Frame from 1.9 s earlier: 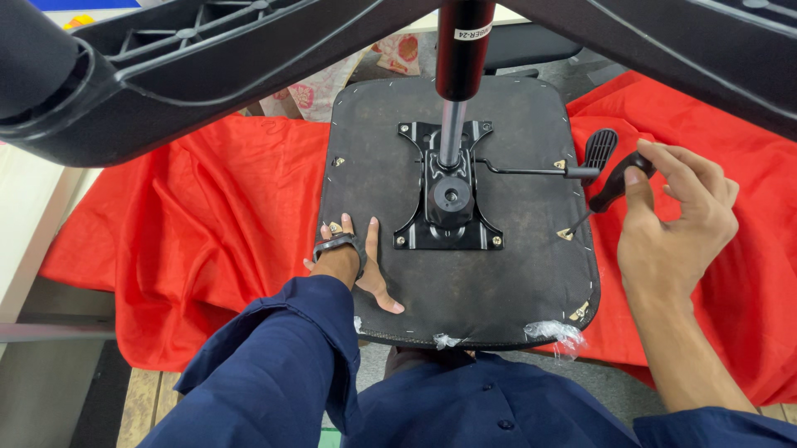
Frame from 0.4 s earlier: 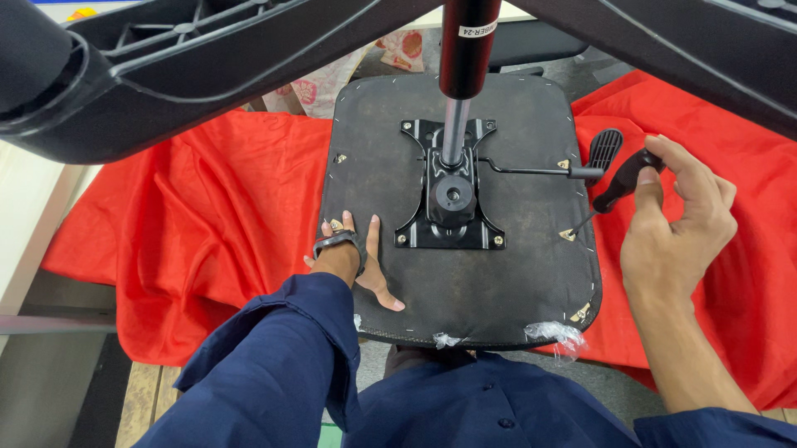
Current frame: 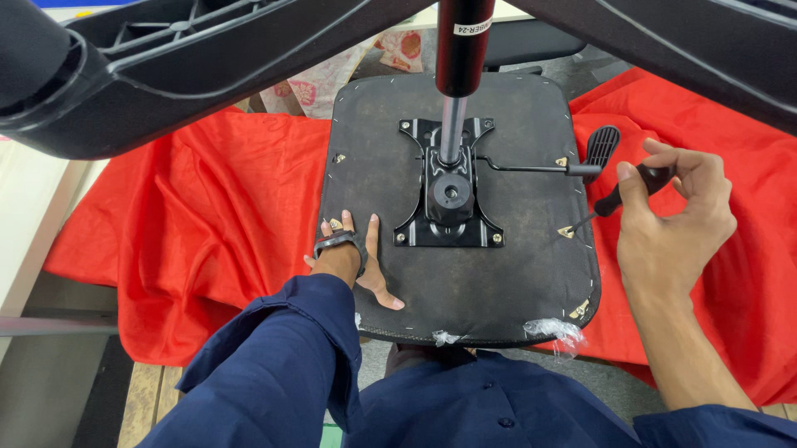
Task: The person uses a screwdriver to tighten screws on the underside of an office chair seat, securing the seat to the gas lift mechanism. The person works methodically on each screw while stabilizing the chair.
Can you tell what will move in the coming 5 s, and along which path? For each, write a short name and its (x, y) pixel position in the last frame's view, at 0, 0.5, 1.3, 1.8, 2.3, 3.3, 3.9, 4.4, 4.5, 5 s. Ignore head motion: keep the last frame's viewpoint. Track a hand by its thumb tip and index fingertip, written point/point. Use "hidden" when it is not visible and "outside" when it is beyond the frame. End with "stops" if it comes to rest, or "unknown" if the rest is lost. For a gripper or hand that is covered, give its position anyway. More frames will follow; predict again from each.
black-handled screwdriver: (621, 195) (617, 188) (611, 190) (614, 186) (619, 193) (612, 200) (599, 196) stops
right hand: (621, 165)/(655, 166) (626, 169)/(647, 141) (604, 172)/(632, 156) (633, 174)/(639, 148) (620, 168)/(657, 158) (614, 180)/(637, 173) (602, 187)/(615, 153) (592, 188)/(617, 159) (599, 181)/(621, 158) (604, 178)/(623, 152)

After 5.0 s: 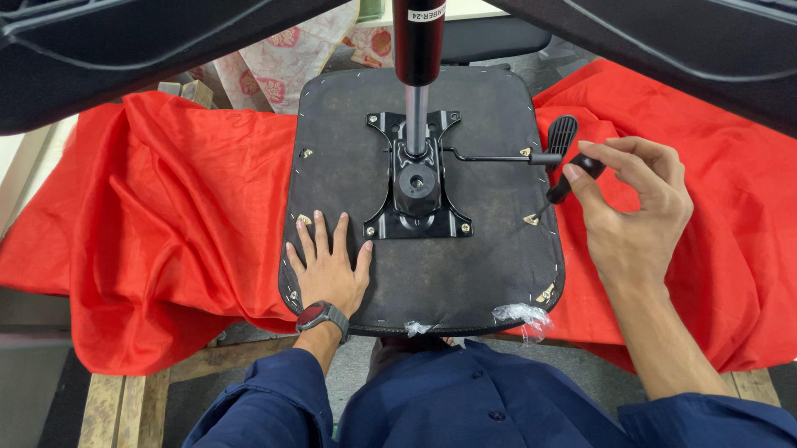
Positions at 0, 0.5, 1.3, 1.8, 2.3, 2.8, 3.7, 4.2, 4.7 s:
right hand: (566, 170)/(583, 144) (565, 170)/(581, 159) (565, 167)/(582, 145) (548, 179)/(571, 152) (567, 173)/(579, 152) (567, 173)/(588, 156) (560, 163)/(583, 166) (561, 167)/(579, 137) (555, 169)/(577, 137)

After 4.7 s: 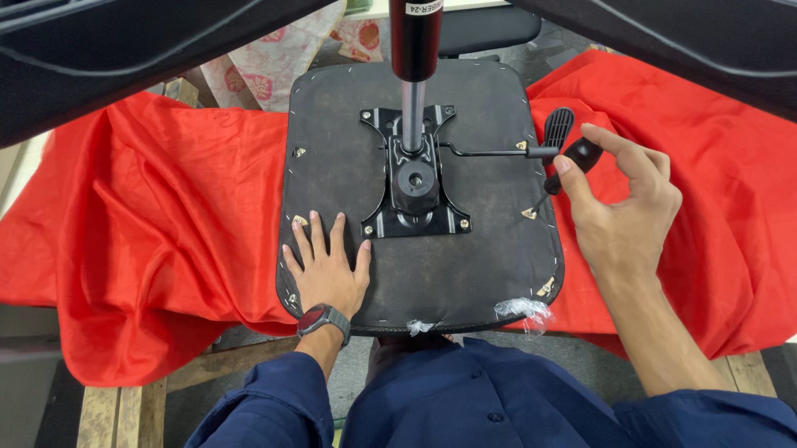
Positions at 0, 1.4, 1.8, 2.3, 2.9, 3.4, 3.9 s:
black-handled screwdriver: (562, 175) (566, 178) (577, 165) (613, 177) (576, 155) (573, 151) (566, 159)
left hand: (366, 245)/(337, 214) (366, 239)/(347, 218) (571, 177)/(568, 134) (649, 182)/(646, 174) (609, 146)/(594, 145) (602, 153)/(593, 124) (613, 163)/(574, 156)
right hand: (559, 165)/(581, 133) (561, 159)/(591, 139) (559, 173)/(594, 133) (564, 205)/(582, 177) (517, 253)/(554, 214) (513, 254)/(555, 215) (512, 253)/(528, 220)

